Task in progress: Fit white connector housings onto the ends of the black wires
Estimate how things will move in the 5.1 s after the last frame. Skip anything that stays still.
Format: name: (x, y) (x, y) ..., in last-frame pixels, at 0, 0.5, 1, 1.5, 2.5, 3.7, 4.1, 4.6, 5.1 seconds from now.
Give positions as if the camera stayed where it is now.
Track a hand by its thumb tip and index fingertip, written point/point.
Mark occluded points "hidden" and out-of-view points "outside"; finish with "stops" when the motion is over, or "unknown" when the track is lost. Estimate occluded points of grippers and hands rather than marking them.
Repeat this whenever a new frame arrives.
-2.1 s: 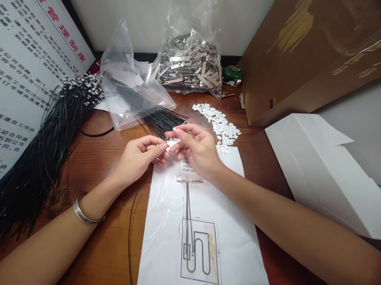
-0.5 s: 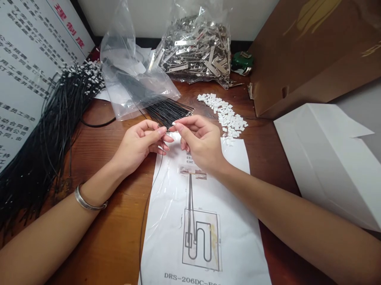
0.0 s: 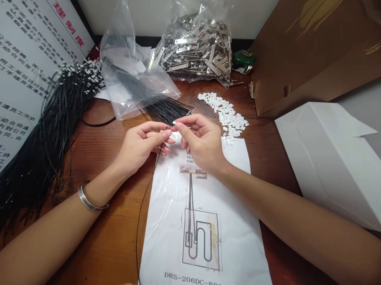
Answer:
small white connector housing: (174, 123) (171, 126) (169, 129) (168, 129) (170, 133) (169, 135) stops
left hand: (174, 134)/(168, 130) (170, 130)/(168, 134) stops
right hand: (174, 123)/(177, 124) (171, 127)/(174, 128) (169, 130)/(170, 132) (168, 131)/(170, 133) (166, 134)/(171, 135) stops

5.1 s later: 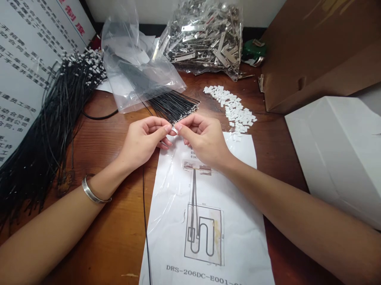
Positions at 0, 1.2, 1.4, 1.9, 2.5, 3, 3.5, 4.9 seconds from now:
thin black wire: (144, 204) (145, 204) (145, 204) (143, 202) (143, 202) (143, 202) (143, 201) (132, 180)
left hand: (178, 127)/(171, 130) (177, 129)/(171, 132) (174, 129)/(170, 132) (176, 126)/(169, 128) (176, 128)/(169, 130) (180, 127)/(170, 130) (180, 128)/(171, 132) (171, 123)/(173, 129)
right hand: (171, 124)/(177, 130) (171, 127)/(178, 132) (171, 128)/(176, 132) (172, 123)/(178, 129) (171, 126)/(177, 130) (169, 125)/(177, 132) (169, 126)/(176, 131) (206, 96)/(209, 106)

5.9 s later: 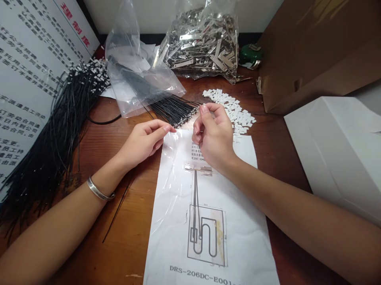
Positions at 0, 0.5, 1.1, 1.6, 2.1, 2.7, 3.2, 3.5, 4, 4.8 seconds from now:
thin black wire: hidden hidden hidden hidden hidden hidden hidden (159, 115) (156, 115) (122, 150)
small white connector housing: hidden hidden (228, 109) (234, 96) hidden hidden hidden hidden hidden hidden
right hand: (200, 103)/(203, 110) (225, 98)/(224, 96) (231, 110)/(226, 113) (237, 96)/(232, 97) (177, 133)/(170, 135) (172, 129)/(165, 131) (174, 120)/(169, 125) (172, 120)/(168, 125) (169, 121)/(168, 127) (171, 124)/(167, 133)

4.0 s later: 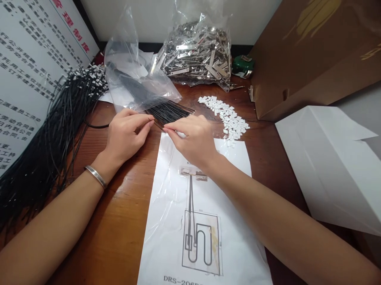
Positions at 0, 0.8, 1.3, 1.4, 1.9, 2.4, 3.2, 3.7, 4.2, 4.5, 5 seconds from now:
thin black wire: (152, 120) (117, 155) (66, 205) (94, 203) (109, 196) (129, 207) (138, 202) (136, 190) (139, 188) (136, 192) (133, 191)
right hand: (166, 126)/(165, 132) (167, 129)/(163, 138) (165, 126)/(159, 129) (166, 127)/(159, 129) (111, 272)/(108, 277) (181, 113)/(174, 110) (171, 117)/(175, 119) (170, 120)/(167, 117) (169, 118)/(173, 119) (169, 120)/(170, 120) (171, 120)/(171, 121)

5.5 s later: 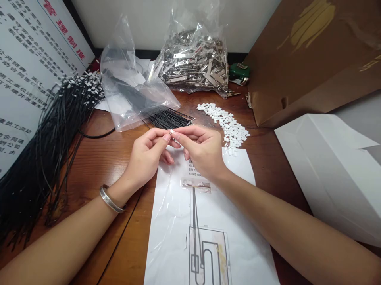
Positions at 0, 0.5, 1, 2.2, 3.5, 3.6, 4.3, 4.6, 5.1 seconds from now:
thin black wire: (132, 214) (131, 214) (131, 215) (129, 216) (129, 219) (129, 219) (122, 220) (123, 220) (126, 219)
small white connector housing: (172, 133) (171, 132) (172, 134) (171, 132) (170, 137) (170, 137) (173, 143) (180, 148) (180, 148)
left hand: (175, 135)/(171, 138) (173, 134)/(170, 138) (174, 134)/(169, 138) (174, 135)/(172, 139) (173, 140)/(171, 145) (173, 140)/(171, 145) (175, 139)/(172, 142) (173, 136)/(169, 140) (165, 130)/(165, 133)
right hand: (171, 133)/(172, 135) (171, 134)/(172, 133) (170, 134)/(171, 133) (171, 134)/(172, 134) (173, 140)/(169, 142) (173, 139)/(169, 142) (170, 138)/(172, 140) (179, 129)/(180, 132) (180, 147)/(185, 143)

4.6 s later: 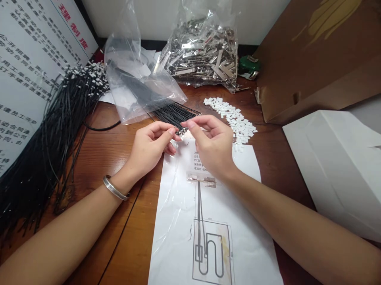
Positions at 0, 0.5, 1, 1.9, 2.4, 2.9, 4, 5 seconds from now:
thin black wire: (130, 211) (134, 210) (134, 211) (134, 214) (135, 214) (134, 215) (129, 219) (120, 221)
small white connector housing: (186, 142) (186, 142) (187, 136) (182, 129) (180, 130) (181, 128) (184, 142) (182, 144)
left hand: (181, 129)/(176, 133) (173, 123)/(172, 126) (177, 126)/(173, 129) (188, 133)/(181, 134) (188, 131)/(180, 135) (185, 131)/(181, 134) (185, 142)/(177, 144) (185, 145)/(177, 146)
right hand: (187, 123)/(187, 126) (186, 141)/(190, 138) (190, 136)/(189, 145) (181, 123)/(181, 134) (178, 128)/(177, 136) (181, 124)/(183, 129) (182, 137)/(186, 140) (180, 140)/(188, 141)

